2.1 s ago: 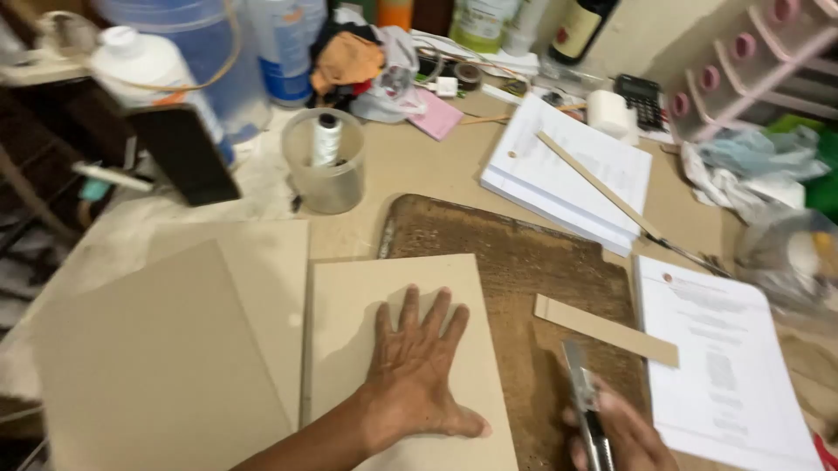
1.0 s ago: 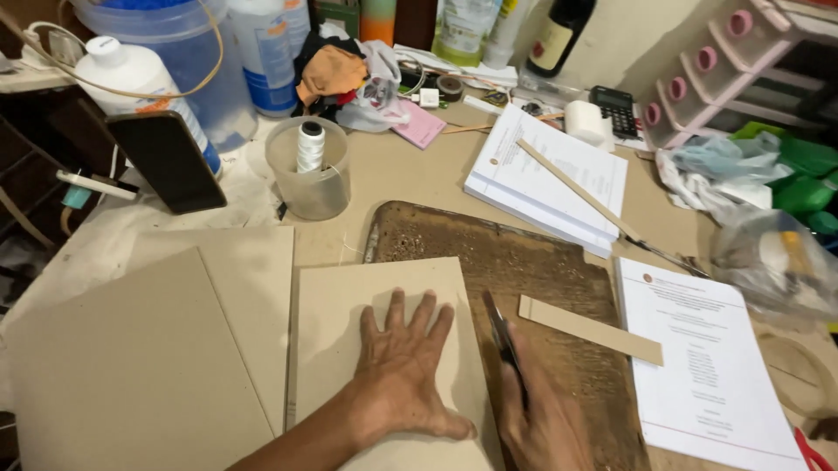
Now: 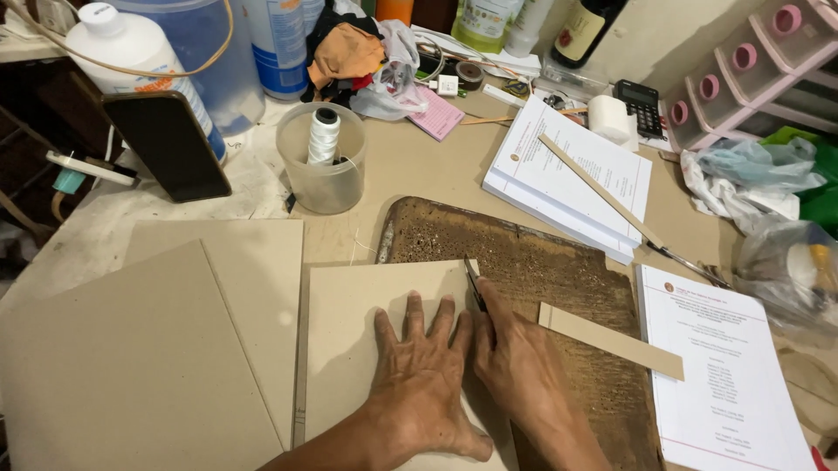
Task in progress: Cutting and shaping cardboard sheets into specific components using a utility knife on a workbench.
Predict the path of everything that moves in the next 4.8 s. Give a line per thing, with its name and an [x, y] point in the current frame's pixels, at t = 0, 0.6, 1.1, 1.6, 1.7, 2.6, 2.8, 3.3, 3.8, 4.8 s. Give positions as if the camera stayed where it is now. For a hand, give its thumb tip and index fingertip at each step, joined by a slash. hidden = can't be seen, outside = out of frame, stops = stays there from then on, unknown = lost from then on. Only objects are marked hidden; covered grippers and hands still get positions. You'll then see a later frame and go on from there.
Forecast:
utility knife: [478, 294] [494, 365] [505, 432] outside outside [562, 444] [502, 336] [481, 299] [486, 305] outside
left hand: [492, 463]/[468, 312] [473, 461]/[472, 314] [485, 460]/[472, 315] [494, 460]/[472, 315] [493, 458]/[472, 315] [498, 459]/[470, 317] [495, 466]/[473, 318] [494, 465]/[470, 316] [497, 466]/[472, 320] [501, 465]/[474, 315]
right hand: [482, 317]/[484, 281] [500, 398]/[499, 347] outside/[514, 416] outside outside outside/[577, 425] [502, 365]/[509, 316] [485, 327]/[492, 282] [496, 328]/[490, 286] outside

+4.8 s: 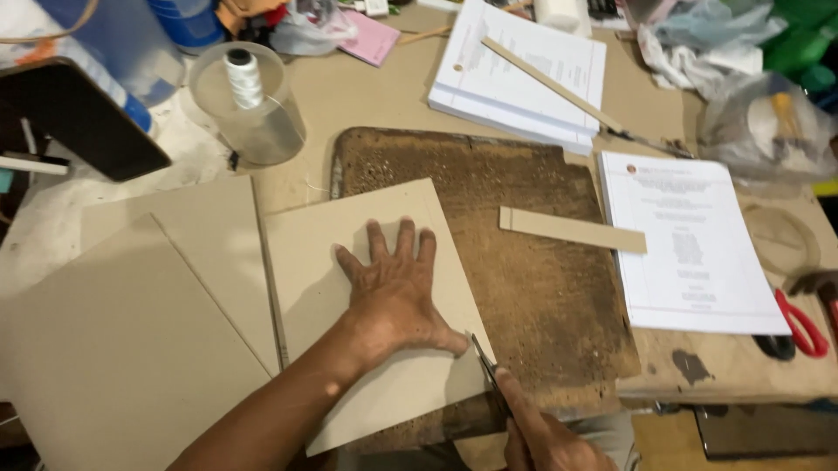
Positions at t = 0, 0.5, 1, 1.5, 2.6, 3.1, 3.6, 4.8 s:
utility knife: [490, 374] [503, 431] [496, 272] [438, 215] [472, 304] [504, 404] [571, 436] [438, 213]
left hand: [469, 356]/[429, 231] [462, 359]/[426, 231] [467, 353]/[429, 233] [463, 352]/[428, 230] [445, 346]/[428, 231] [467, 355]/[430, 231] stops
right hand: [512, 427]/[503, 369] outside/[518, 436] [497, 302]/[500, 248] [447, 240]/[447, 198] [481, 341]/[470, 286] [530, 461]/[513, 399] [581, 449]/[573, 386] [443, 227]/[437, 201]

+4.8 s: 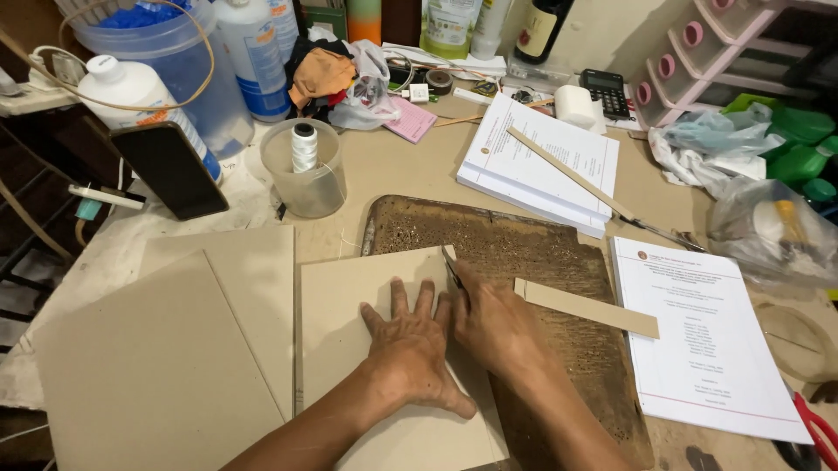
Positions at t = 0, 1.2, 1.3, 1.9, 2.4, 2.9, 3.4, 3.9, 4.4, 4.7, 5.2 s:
utility knife: [457, 277] outside outside [457, 285] [452, 275] [499, 443] [558, 430] [518, 398] [603, 429] [606, 461] [622, 455]
long narrow cardboard strip: hidden hidden hidden hidden hidden hidden hidden [469, 344] [508, 373] [521, 378] [517, 406]
left hand: [474, 418]/[449, 294] [474, 421]/[447, 294] [474, 418]/[447, 291] [470, 420]/[444, 295] [471, 419]/[447, 294] [472, 419]/[446, 294] [473, 417]/[446, 292] [469, 419]/[443, 293] [486, 364]/[464, 325] [503, 374]/[502, 347] [486, 362]/[446, 311]
right hand: [460, 291]/[457, 266] outside outside [461, 304]/[465, 267] [456, 290]/[454, 268] outside/[510, 435] [528, 469]/[567, 405] [488, 439]/[534, 370] [556, 464]/[621, 400] outside/[620, 427] outside/[642, 432]

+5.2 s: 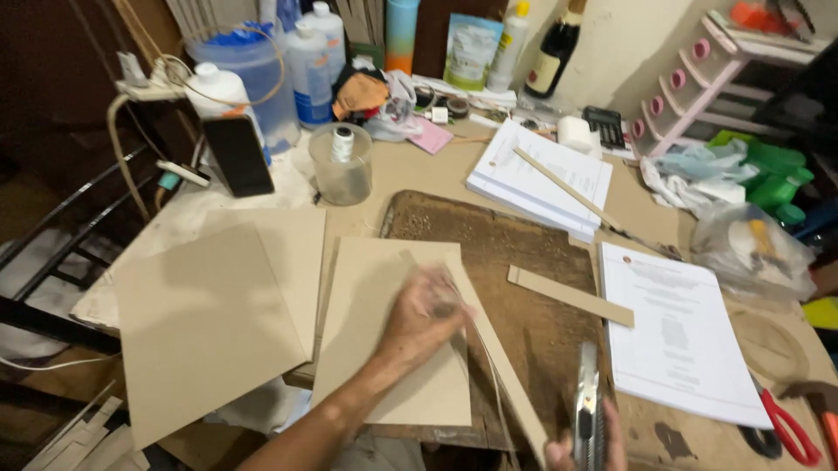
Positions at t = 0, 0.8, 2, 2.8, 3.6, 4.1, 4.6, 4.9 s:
utility knife: [588, 412] [614, 380] [504, 325] [510, 350] [527, 404] [540, 451] outside outside
long narrow cardboard strip: [498, 356] [510, 379] [499, 360] [498, 363] [504, 374] [505, 379] stops
left hand: [473, 310]/[444, 272] [502, 351]/[492, 319] [490, 359]/[479, 306] [491, 358]/[478, 309] [513, 412]/[495, 340] [513, 415]/[493, 342] [513, 414]/[494, 344] [516, 417]/[501, 347]
right hand: [556, 441]/[608, 397] [607, 401]/[625, 365] [505, 343]/[509, 306] [522, 375]/[517, 335] [537, 435]/[536, 384] outside/[549, 426] outside outside

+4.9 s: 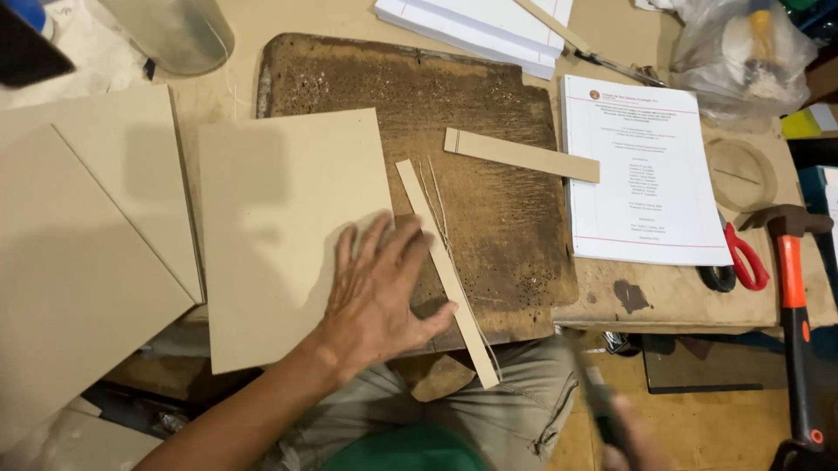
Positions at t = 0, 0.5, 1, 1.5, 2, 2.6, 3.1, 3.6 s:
utility knife: [596, 399] [560, 336] [481, 261] [504, 267] [500, 269] [476, 254] [475, 307] [516, 310]
long narrow cardboard strip: [446, 271] [426, 277] [422, 290] [415, 305] [427, 315] [412, 288] [390, 258] [302, 247]
long thin cardboard sliver: [456, 268] [456, 268] [456, 282] [456, 296] [461, 287] [433, 356] [446, 319] [462, 380]
left hand: [456, 313]/[433, 236] [444, 393]/[448, 377] [444, 417]/[440, 412] [416, 327]/[416, 301] [426, 341]/[427, 338] [408, 311]/[414, 300] [393, 279]/[395, 271] [314, 271]/[317, 260]
right hand: [607, 453]/[614, 400] [553, 360]/[560, 317] [436, 308]/[458, 298] [452, 312]/[470, 305] [448, 321]/[462, 305] [435, 311]/[445, 302] [440, 347]/[440, 336] [480, 337]/[493, 341]

